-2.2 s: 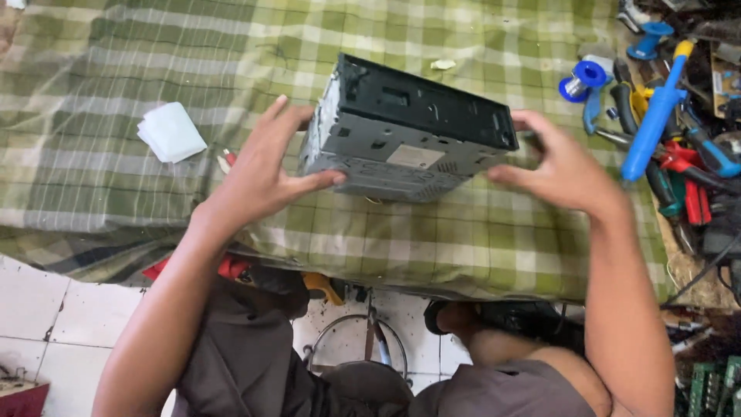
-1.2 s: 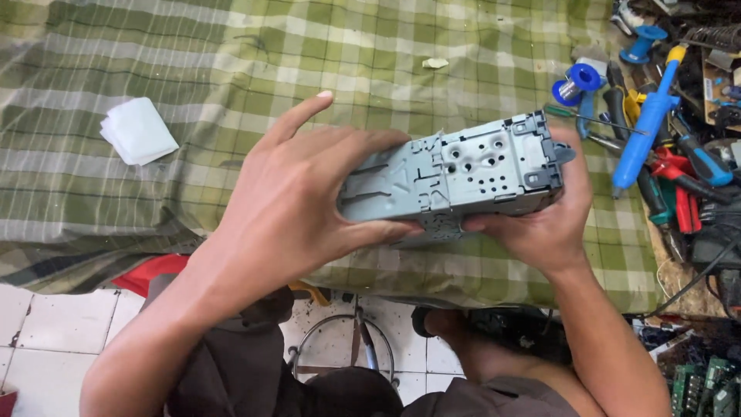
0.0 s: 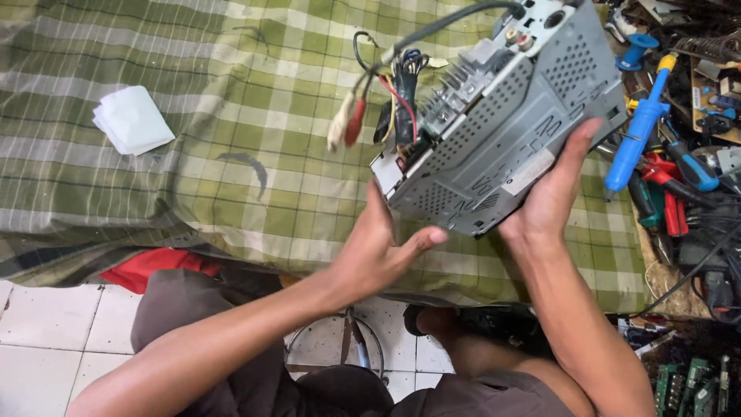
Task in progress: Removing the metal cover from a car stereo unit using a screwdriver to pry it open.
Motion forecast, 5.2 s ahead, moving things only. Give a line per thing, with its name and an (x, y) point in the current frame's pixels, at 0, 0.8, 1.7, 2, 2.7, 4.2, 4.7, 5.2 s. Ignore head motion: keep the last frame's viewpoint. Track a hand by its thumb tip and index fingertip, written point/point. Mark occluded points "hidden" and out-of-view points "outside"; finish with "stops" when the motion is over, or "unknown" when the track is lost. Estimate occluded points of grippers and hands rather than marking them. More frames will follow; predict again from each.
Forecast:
gray metal car stereo unit: (509, 133) (422, 151) (413, 152) (414, 151) (411, 167) (420, 178) stops
perforated metal sleeve cover: (438, 185) (419, 179) (413, 185) (413, 185) (414, 201) (419, 210) stops
left hand: (456, 231)/(395, 168) (372, 206)/(330, 135) (321, 165)/(329, 137) (327, 155)/(342, 134) (331, 175)/(334, 147) (368, 212)/(323, 148) (355, 214)/(340, 180) (351, 214)/(332, 189)
right hand: (604, 111)/(546, 102) (579, 139)/(517, 108) (496, 152)/(487, 109) (498, 151)/(488, 108) (494, 152)/(491, 128) (475, 215)/(493, 169) (482, 216)/(505, 186) (485, 211)/(502, 190)

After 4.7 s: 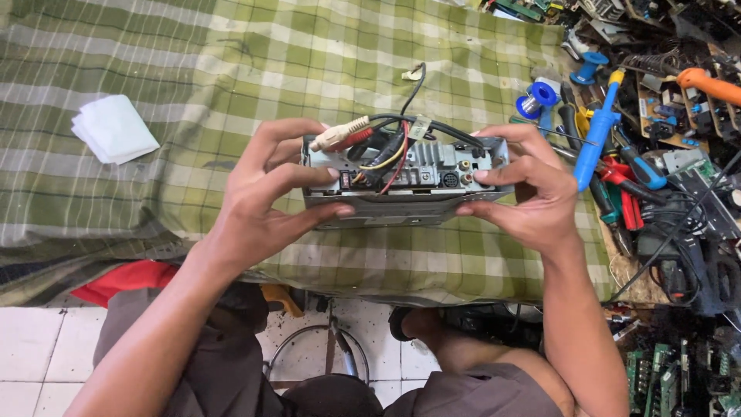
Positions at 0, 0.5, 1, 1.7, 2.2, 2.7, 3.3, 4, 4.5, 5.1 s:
gray metal car stereo unit: (405, 176) (408, 175) (405, 173) (370, 179) (370, 181) (395, 172) (406, 170) (403, 170) (399, 168) (398, 162)
perforated metal sleeve cover: (403, 210) (406, 209) (405, 206) (387, 204) (371, 209) (397, 208) (402, 203) (400, 204) (398, 201) (395, 196)
left hand: (346, 211)/(331, 179) (343, 211)/(324, 187) (342, 213)/(323, 191) (344, 213)/(306, 142) (351, 226)/(317, 150) (345, 215)/(327, 124) (345, 210)/(342, 181) (338, 203)/(326, 186) (338, 194)/(310, 186) (345, 216)/(310, 108)
right hand: (462, 211)/(481, 183) (465, 206)/(478, 186) (464, 206)/(478, 183) (381, 221)/(382, 117) (391, 209)/(384, 151) (454, 220)/(511, 109) (455, 207)/(462, 172) (452, 210)/(458, 172) (450, 209)/(456, 173) (448, 206)/(500, 112)

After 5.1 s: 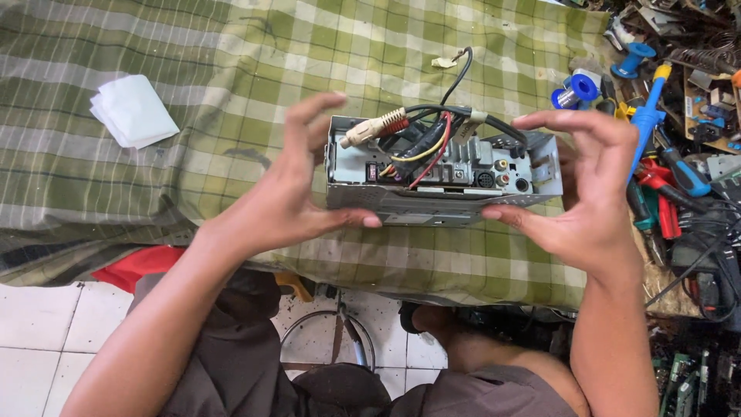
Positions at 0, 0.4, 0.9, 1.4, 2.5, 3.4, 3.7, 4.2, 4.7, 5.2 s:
gray metal car stereo unit: (440, 169) (440, 174) (437, 159) (435, 168) (437, 174) (435, 185) (432, 178) (430, 174) (413, 175) (416, 173)
perforated metal sleeve cover: (434, 206) (439, 210) (436, 187) (435, 194) (439, 146) (438, 158) (441, 158) (434, 147) (420, 157) (421, 159)
left hand: (378, 224)/(348, 107) (380, 221)/(346, 137) (371, 186)/(348, 115) (371, 198)/(363, 130) (404, 245)/(372, 139) (402, 228)/(367, 155) (386, 219)/(366, 162) (398, 250)/(368, 153) (364, 184)/(364, 163) (358, 186)/(355, 172)
right hand: (489, 218)/(562, 120) (500, 214)/(532, 129) (479, 187)/(524, 116) (479, 172)/(508, 132) (490, 158)/(504, 140) (477, 185)/(506, 161) (481, 190)/(511, 167) (473, 176)/(504, 150) (461, 183)/(493, 164) (459, 183)/(496, 167)

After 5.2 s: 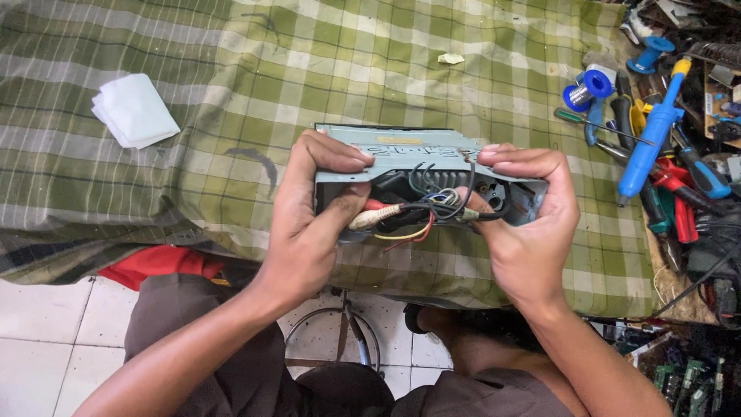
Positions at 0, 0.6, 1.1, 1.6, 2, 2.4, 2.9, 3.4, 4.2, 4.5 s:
gray metal car stereo unit: (417, 176) (436, 169) (414, 166) (418, 181) (426, 185) (445, 183) (351, 131) (351, 152) (357, 165) (369, 163)
perforated metal sleeve cover: (423, 161) (442, 139) (413, 197) (411, 150) (425, 152) (432, 156) (431, 134) (413, 151) (422, 172) (438, 168)
left hand: (356, 190)/(353, 175) (394, 221)/(366, 119) (395, 210)/(354, 120) (371, 184)/(356, 132) (378, 171)/(366, 141) (384, 179)/(372, 151) (340, 150)/(352, 151) (343, 167)/(356, 163) (359, 211)/(363, 200) (359, 205)/(365, 202)
right hand: (462, 186)/(503, 171) (482, 182)/(530, 111) (424, 210)/(491, 107) (433, 212)/(482, 148) (445, 219)/(497, 157) (470, 212)/(519, 146) (464, 208)/(586, 107) (412, 227)/(429, 178) (517, 157)/(523, 116) (499, 168)/(440, 179)

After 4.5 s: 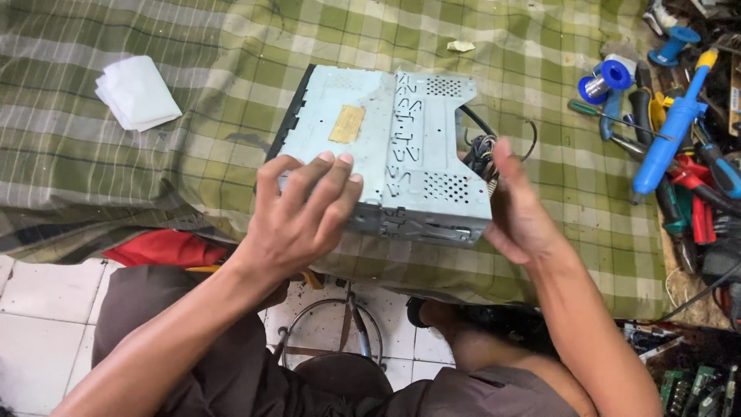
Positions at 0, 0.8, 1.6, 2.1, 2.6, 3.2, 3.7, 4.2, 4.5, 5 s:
gray metal car stereo unit: (361, 145) (380, 162) (396, 145) (349, 149) (339, 144) (325, 114) (299, 112) (311, 114) (321, 121) (325, 129)
perforated metal sleeve cover: (431, 151) (447, 166) (511, 152) (472, 152) (463, 146) (423, 116) (395, 109) (416, 110) (428, 117) (433, 138)
left hand: (350, 187)/(356, 184) (371, 93)/(321, 40) (379, 170)/(314, 77) (325, 190)/(263, 111) (309, 163)/(251, 89) (257, 60)/(230, 30) (217, 90)/(191, 81) (254, 90)/(270, 80) (262, 119)/(274, 93) (282, 150)/(270, 119)
right hand: (492, 150)/(436, 164) (453, 212)/(455, 145) (532, 239)/(572, 101) (477, 204)/(515, 112) (497, 195)/(525, 87) (407, 211)/(432, 184) (407, 205)/(435, 183) (410, 210)/(445, 198) (409, 218)/(428, 195) (460, 213)/(496, 120)

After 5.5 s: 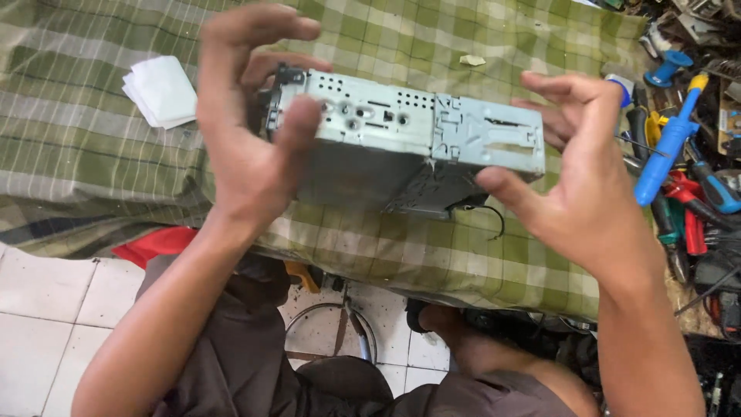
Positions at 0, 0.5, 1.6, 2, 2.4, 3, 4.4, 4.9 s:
gray metal car stereo unit: (365, 137) (361, 141) (363, 102) (354, 96) (351, 101) (386, 119) hidden hidden
perforated metal sleeve cover: (477, 148) (476, 155) (459, 103) (455, 101) (469, 97) (495, 132) (525, 137) (534, 150)
left hand: (321, 109)/(296, 31) (340, 86)/(316, 49) outside outside outside (353, 10)/(309, 2) unknown
right hand: (481, 182)/(542, 93) (461, 194)/(498, 111) (444, 221)/(465, 151) (444, 208)/(453, 165) (472, 211)/(490, 134) (545, 140)/(559, 58) (618, 139)/(618, 94) (605, 164)/(605, 102)

